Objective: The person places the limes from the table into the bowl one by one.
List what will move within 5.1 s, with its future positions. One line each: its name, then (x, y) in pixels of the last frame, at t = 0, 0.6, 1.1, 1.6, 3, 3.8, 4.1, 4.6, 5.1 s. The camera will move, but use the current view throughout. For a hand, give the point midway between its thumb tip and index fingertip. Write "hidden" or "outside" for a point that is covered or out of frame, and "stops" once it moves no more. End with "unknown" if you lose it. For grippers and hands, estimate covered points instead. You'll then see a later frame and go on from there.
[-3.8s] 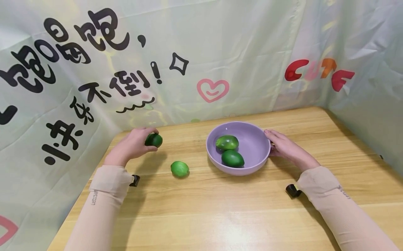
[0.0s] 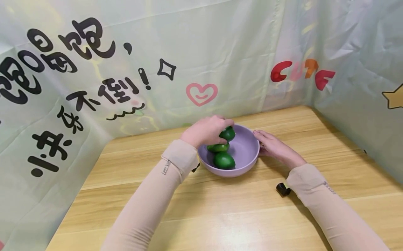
dark green lime: (227, 133) (236, 135) (239, 138) (238, 139) (237, 148) (231, 148) stops
left hand: (233, 137) (242, 139) (245, 140) (244, 141) (243, 148) (236, 145) (230, 144) (222, 143) (211, 145)

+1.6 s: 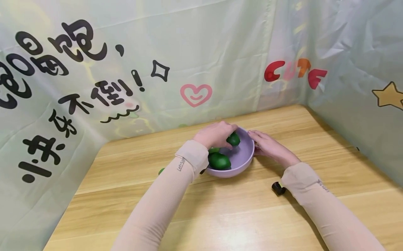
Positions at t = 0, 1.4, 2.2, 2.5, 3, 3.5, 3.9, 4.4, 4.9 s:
dark green lime: (233, 139) (232, 148) (227, 148) stops
left hand: (239, 141) (238, 148) (231, 146) (225, 144) (217, 144) (206, 146) (198, 148) (186, 155) (177, 169)

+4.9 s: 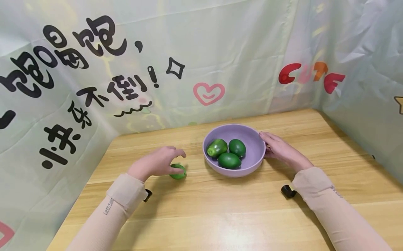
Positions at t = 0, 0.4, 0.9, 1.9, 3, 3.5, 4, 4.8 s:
light green lime: (178, 171) (178, 171) (178, 171) (178, 171) (180, 167) (181, 157) (188, 142) (215, 134)
left hand: (187, 166) (185, 172) (185, 174) (185, 176) (185, 172) (187, 161) (194, 147) (220, 139)

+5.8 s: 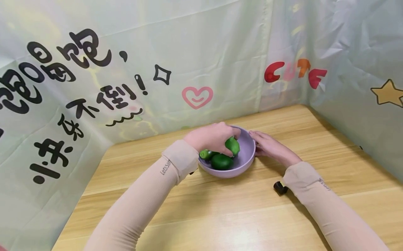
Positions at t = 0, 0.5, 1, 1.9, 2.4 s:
light green lime: (232, 145) (240, 152) (242, 155) stops
left hand: (238, 150) (247, 155) (247, 158) (245, 160) (237, 154)

